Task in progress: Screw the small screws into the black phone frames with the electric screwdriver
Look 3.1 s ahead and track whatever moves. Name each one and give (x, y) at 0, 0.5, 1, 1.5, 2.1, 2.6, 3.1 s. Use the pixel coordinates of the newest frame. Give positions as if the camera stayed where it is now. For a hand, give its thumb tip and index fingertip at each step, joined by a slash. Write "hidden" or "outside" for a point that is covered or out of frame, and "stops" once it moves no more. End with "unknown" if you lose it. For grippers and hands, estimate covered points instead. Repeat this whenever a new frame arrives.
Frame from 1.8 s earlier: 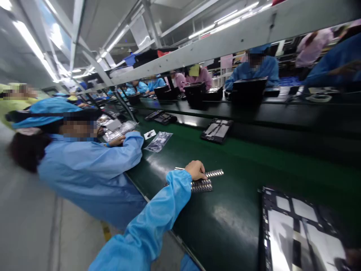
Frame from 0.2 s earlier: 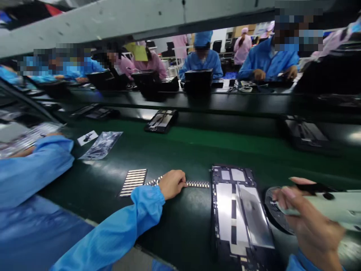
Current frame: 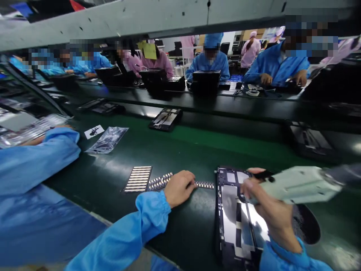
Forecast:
white electric screwdriver: (296, 185) (246, 167) (245, 167) (247, 170) (247, 172) (251, 168) (248, 172)
narrow black strip of small metal parts: (200, 184) (195, 185) (194, 185) (189, 182) (189, 182) (194, 182) (192, 181)
left hand: (197, 187)/(196, 189) (200, 182)/(201, 181) (198, 182)/(202, 180) (219, 196)/(220, 193) (219, 197)/(220, 195) (207, 184)/(211, 179) (204, 189)/(213, 187)
right hand: (246, 179)/(250, 172) (217, 170)/(222, 163) (216, 170)/(221, 164) (215, 173)/(219, 167) (214, 174)/(219, 167) (219, 170)/(224, 164) (216, 173)/(221, 170)

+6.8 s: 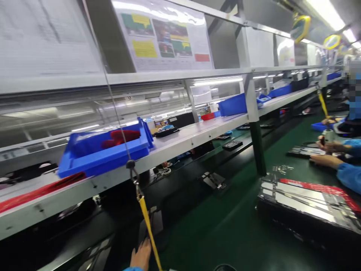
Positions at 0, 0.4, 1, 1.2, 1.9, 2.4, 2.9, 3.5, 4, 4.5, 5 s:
white electric screwdriver: hidden hidden (234, 248) (230, 249) (227, 252) outside outside outside outside outside (225, 250)
black phone frame: hidden (156, 253) outside outside outside outside outside outside outside outside outside

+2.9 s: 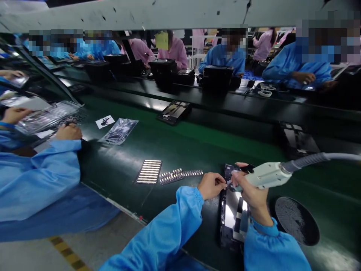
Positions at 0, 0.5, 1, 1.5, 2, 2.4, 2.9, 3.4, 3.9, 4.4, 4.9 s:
white electric screwdriver: (267, 176) (253, 173) (287, 193) (332, 220) (346, 213) (336, 208) (337, 208) (333, 207) (283, 183) (283, 180) (266, 176)
narrow black strip of small metal parts: (192, 173) (192, 173) (192, 173) (207, 185) (208, 184) (208, 184) (204, 183) (205, 180) stops
left hand: (226, 185)/(225, 183) (225, 186)/(223, 181) (221, 184)/(221, 183) (201, 183)/(204, 178) (202, 186)/(197, 184) (201, 183)/(196, 185) (219, 190)/(220, 192) (204, 177)/(205, 177) (224, 199)/(225, 198) (222, 195)/(225, 194) (219, 192)/(223, 192)
right hand: (233, 171)/(235, 168) (224, 172)/(227, 171) unknown

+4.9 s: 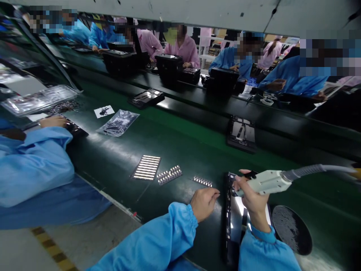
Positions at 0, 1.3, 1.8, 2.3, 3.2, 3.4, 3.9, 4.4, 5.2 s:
white electric screwdriver: (267, 183) hidden (257, 204) (253, 192) outside (355, 235) (344, 231) (332, 226) (287, 203)
black phone frame: (243, 220) (239, 196) (240, 141) (192, 118) stops
black phone frame: (241, 132) (241, 132) (241, 132) (221, 123) (241, 220) (235, 212) (243, 215) (248, 222) (236, 218)
left hand: (217, 195)/(221, 195) (222, 220)/(228, 213) (243, 155)/(246, 151) (216, 132)/(219, 127) (227, 251)/(233, 238) (241, 250)/(248, 243) outside/(268, 268) (228, 210)/(229, 211) (226, 192)/(225, 192)

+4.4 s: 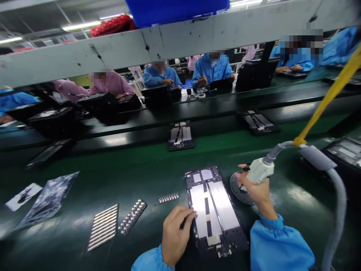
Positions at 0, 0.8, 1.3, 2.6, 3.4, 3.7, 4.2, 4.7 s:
white electric screwdriver: (259, 171) (216, 179) (199, 176) (265, 175) (224, 171) (209, 170) (206, 170) (198, 168)
narrow black strip of small metal parts: (168, 198) (168, 198) (168, 198) (170, 200) (171, 206) (171, 204) (170, 207) (173, 210)
left hand: (193, 212)/(196, 212) (194, 194)/(193, 194) (194, 196)/(191, 189) (171, 204)/(168, 202) (170, 211)/(165, 208) (165, 210)/(166, 206) (164, 216)/(162, 212) (164, 219)/(163, 213)
right hand: (238, 172)/(243, 170) (188, 188)/(196, 196) (178, 186)/(183, 178) (238, 174)/(245, 172) unknown

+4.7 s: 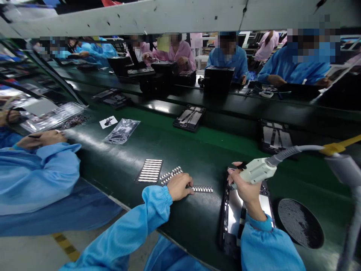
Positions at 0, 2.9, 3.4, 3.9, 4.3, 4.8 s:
white electric screwdriver: (257, 171) hidden hidden hidden outside outside
black phone frame: (240, 211) (226, 133) (242, 120) stops
black phone frame: (278, 137) (278, 137) (256, 127) (281, 142) (308, 201) (246, 211)
left hand: (193, 193)/(192, 187) (199, 145)/(206, 138) (223, 146)/(232, 138) (232, 147)/(239, 140) (229, 204)/(243, 199) outside/(257, 246)

